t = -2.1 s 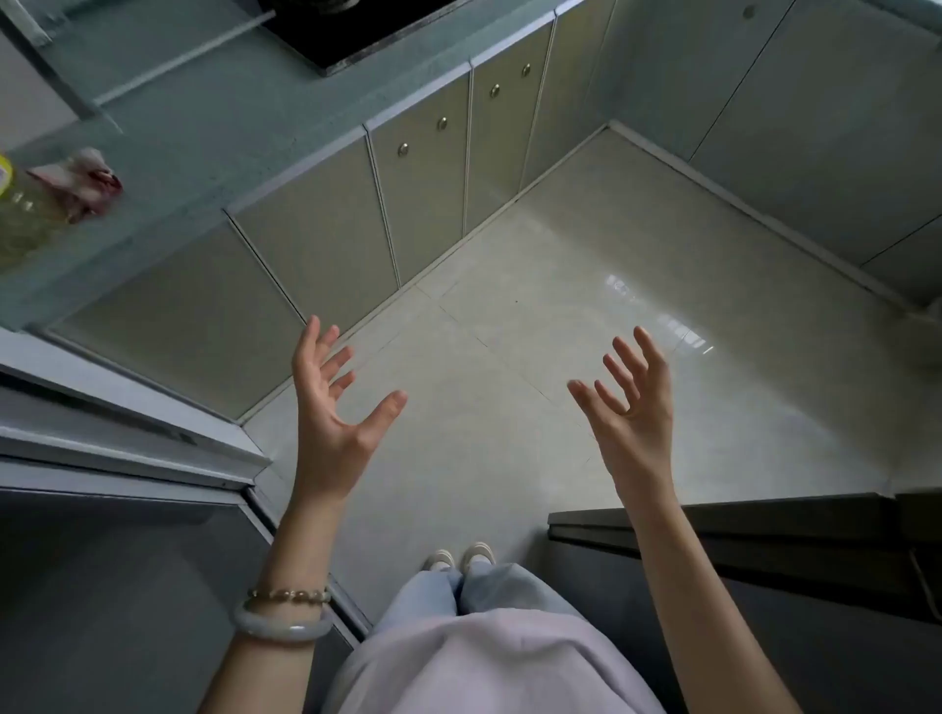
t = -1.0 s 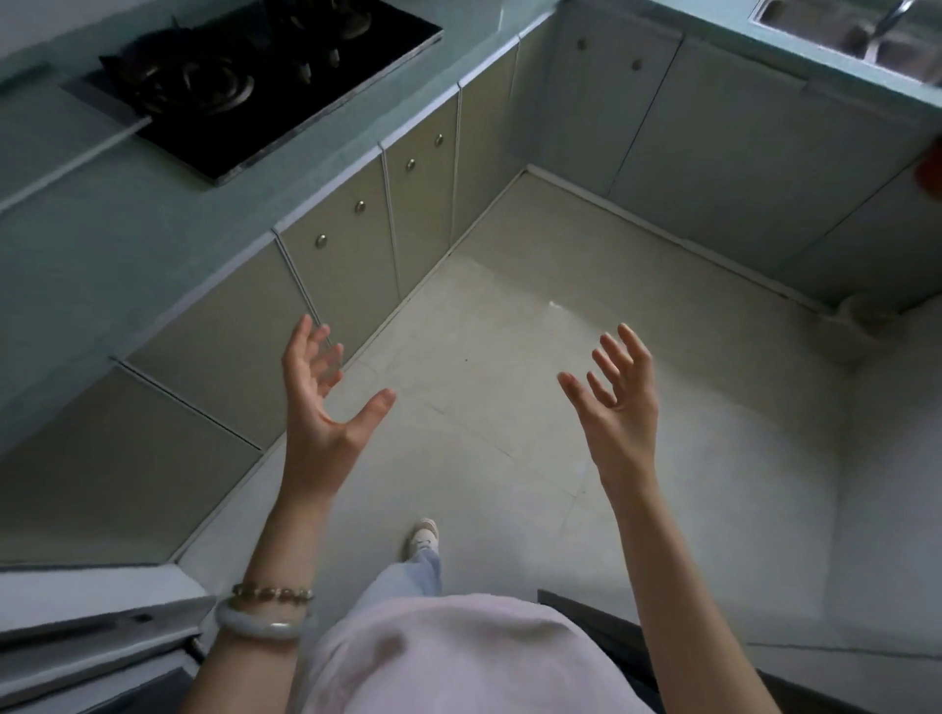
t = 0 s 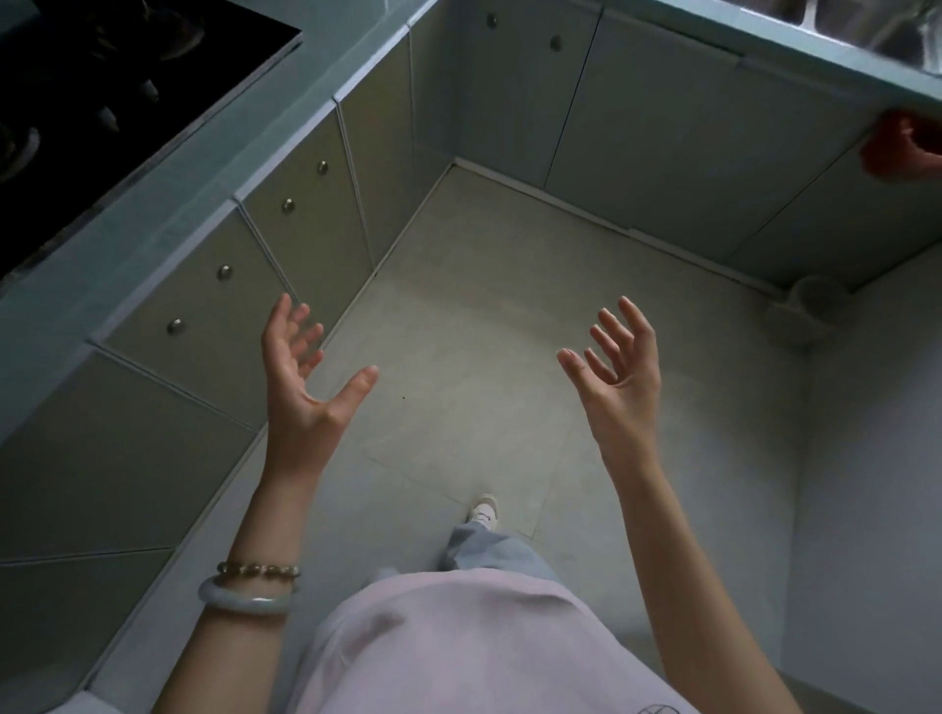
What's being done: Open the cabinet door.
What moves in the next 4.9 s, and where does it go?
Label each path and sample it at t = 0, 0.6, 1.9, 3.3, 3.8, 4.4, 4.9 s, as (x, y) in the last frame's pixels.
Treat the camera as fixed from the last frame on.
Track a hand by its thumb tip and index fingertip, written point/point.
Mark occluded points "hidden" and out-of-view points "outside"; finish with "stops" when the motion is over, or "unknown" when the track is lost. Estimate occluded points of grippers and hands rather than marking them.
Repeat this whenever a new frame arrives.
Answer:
left hand: (373, 371)/(296, 298) (505, 249)/(447, 188) (364, 142)/(283, 135) (143, 105)/(36, 102) (108, 101)/outside (161, 126)/(67, 128) (297, 150)/(213, 153)
right hand: (560, 354)/(613, 303) (647, 255)/(693, 214) (427, 73)/(417, 27) (204, 59)/(188, 13) (174, 57)/(159, 3) (218, 76)/(201, 29) (337, 103)/(314, 57)

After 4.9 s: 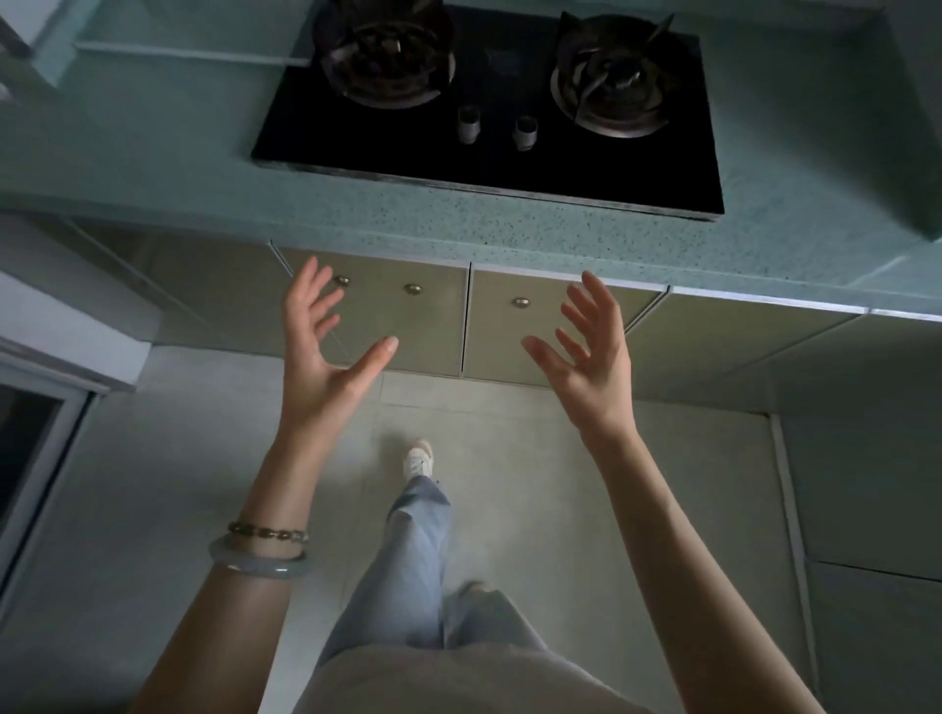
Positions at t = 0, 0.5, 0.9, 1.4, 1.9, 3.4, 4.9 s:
olive-green cabinet door with two round vents: (390, 317) (390, 317) (390, 317) (390, 317) (390, 317) (350, 409) (403, 447)
left hand: (395, 339)/(321, 263) (407, 310)/(353, 245) (430, 363)/(397, 318) (441, 358)/(411, 314) (422, 294)/(410, 257) (337, 380)/(330, 356) (399, 350)/(380, 321)
right hand: (522, 339)/(579, 276) (486, 306)/(535, 256) (483, 359)/(515, 325) (468, 350)/(492, 316) (453, 309)/(455, 275) (393, 371)/(360, 356) (400, 327)/(371, 306)

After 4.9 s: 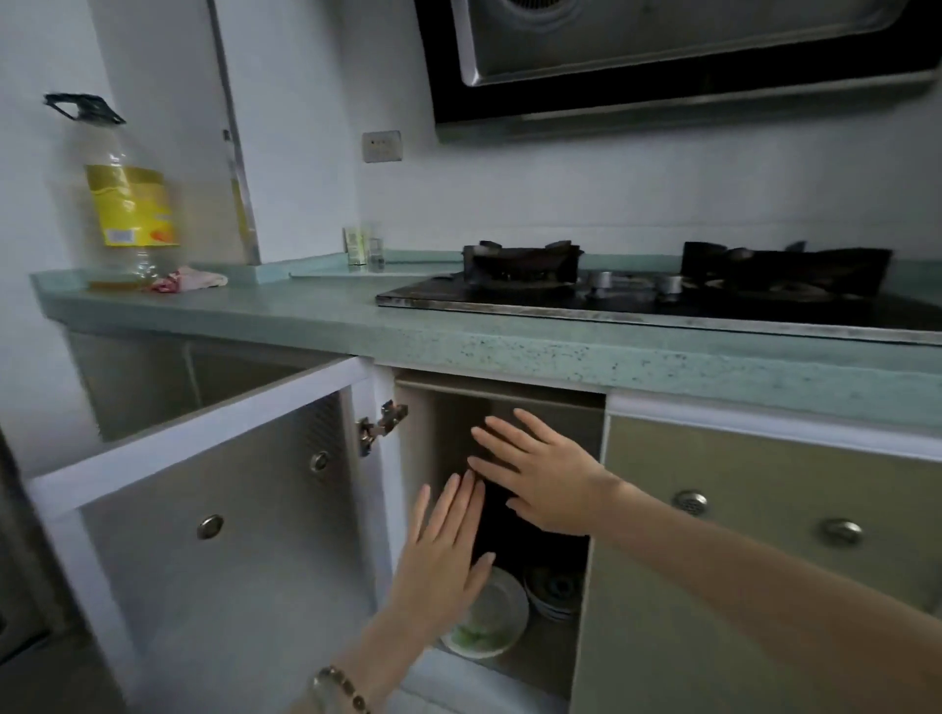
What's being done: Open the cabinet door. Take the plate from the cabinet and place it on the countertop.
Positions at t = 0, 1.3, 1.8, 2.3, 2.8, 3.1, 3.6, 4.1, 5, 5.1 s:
olive-green cabinet door with two round vents: (751, 589) (770, 684) outside outside outside outside outside stops
left hand: (491, 553)/(473, 495) (654, 624)/(631, 576) outside outside outside outside outside/(790, 681) (417, 646)/(414, 602) (454, 601)/(453, 598) (455, 610)/(458, 613)
right hand: (503, 497)/(468, 450) (650, 568)/(641, 558) outside outside unknown

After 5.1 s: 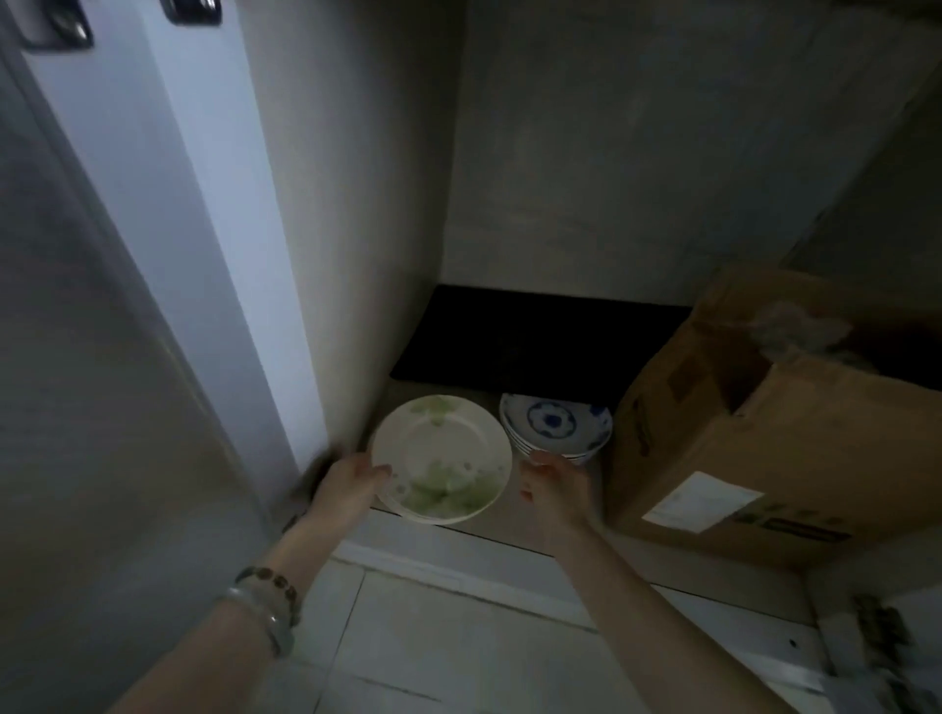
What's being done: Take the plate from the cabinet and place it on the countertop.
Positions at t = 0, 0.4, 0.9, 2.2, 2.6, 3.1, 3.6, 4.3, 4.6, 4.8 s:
white plate with green leaf pattern: (440, 459) (445, 461) (445, 462) (504, 528) (564, 506) outside hidden hidden hidden hidden
left hand: (385, 474)/(388, 475) (392, 481)/(388, 447) (391, 471)/(371, 438) (381, 701)/(381, 635) (433, 598)/(445, 521) unknown
right hand: (521, 474)/(517, 471) (510, 481)/(510, 482) (502, 472)/(498, 473) (698, 630)/(740, 631) (796, 638)/(764, 584) unknown

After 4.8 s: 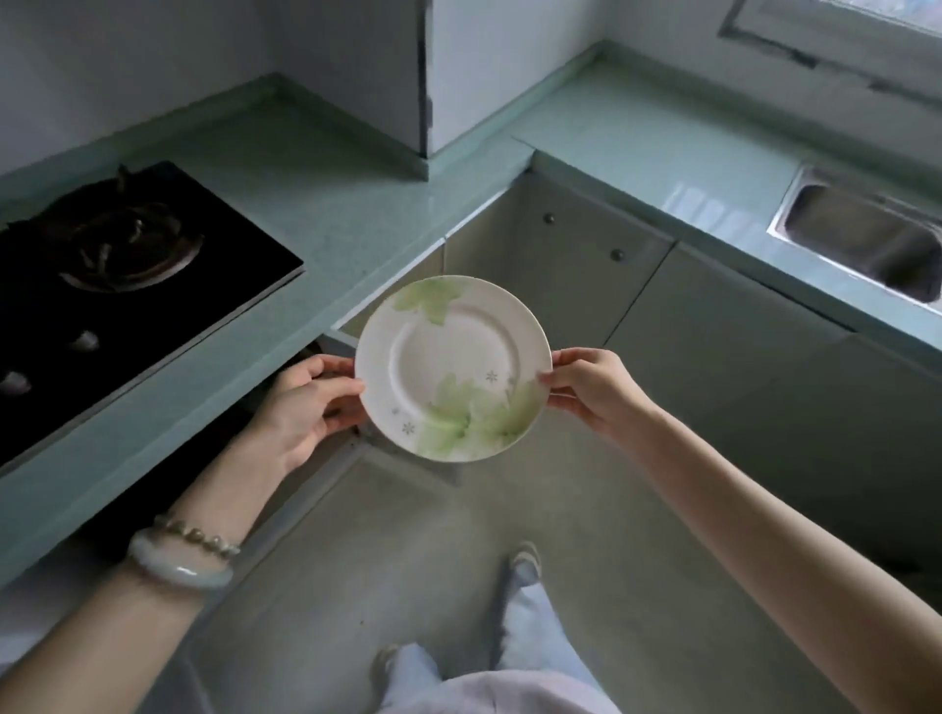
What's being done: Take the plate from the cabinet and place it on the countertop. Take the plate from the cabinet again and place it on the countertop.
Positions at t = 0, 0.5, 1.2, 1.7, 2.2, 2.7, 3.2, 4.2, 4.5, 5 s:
white plate with green leaf pattern: (453, 368) (642, 270) (664, 156) (656, 101) (658, 83) (628, 111) (621, 122) (641, 78) stops
left hand: (361, 386)/(358, 370) (550, 282)/(550, 268) (594, 163)/(594, 155) (596, 112)/(596, 105) (605, 94)/(606, 89) (586, 115)/(586, 113) (581, 123)/(585, 116) (619, 83)/(617, 65) (677, 25)/outside (768, 53)/(809, 20)
right hand: (541, 386)/(530, 373) (701, 300)/(700, 287) (707, 193)/(709, 179) (694, 135)/(695, 123) (690, 113)/(693, 101) (659, 138)/(662, 127) (650, 150)/(653, 144) (675, 77)/(695, 73) (710, 48)/(748, 40) (808, 78)/(878, 65)

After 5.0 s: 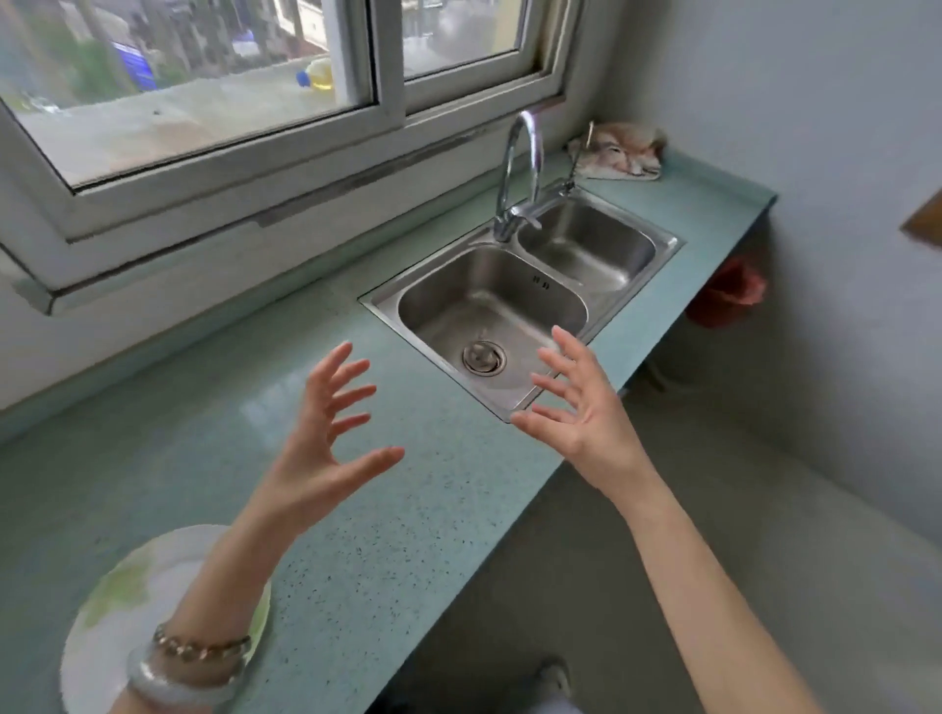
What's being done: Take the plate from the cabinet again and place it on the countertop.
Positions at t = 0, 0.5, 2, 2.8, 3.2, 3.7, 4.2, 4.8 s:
left hand: (412, 454)/(357, 342) (747, 450)/(720, 338) outside unknown
right hand: (509, 417)/(547, 327) (854, 463)/(924, 397) outside unknown

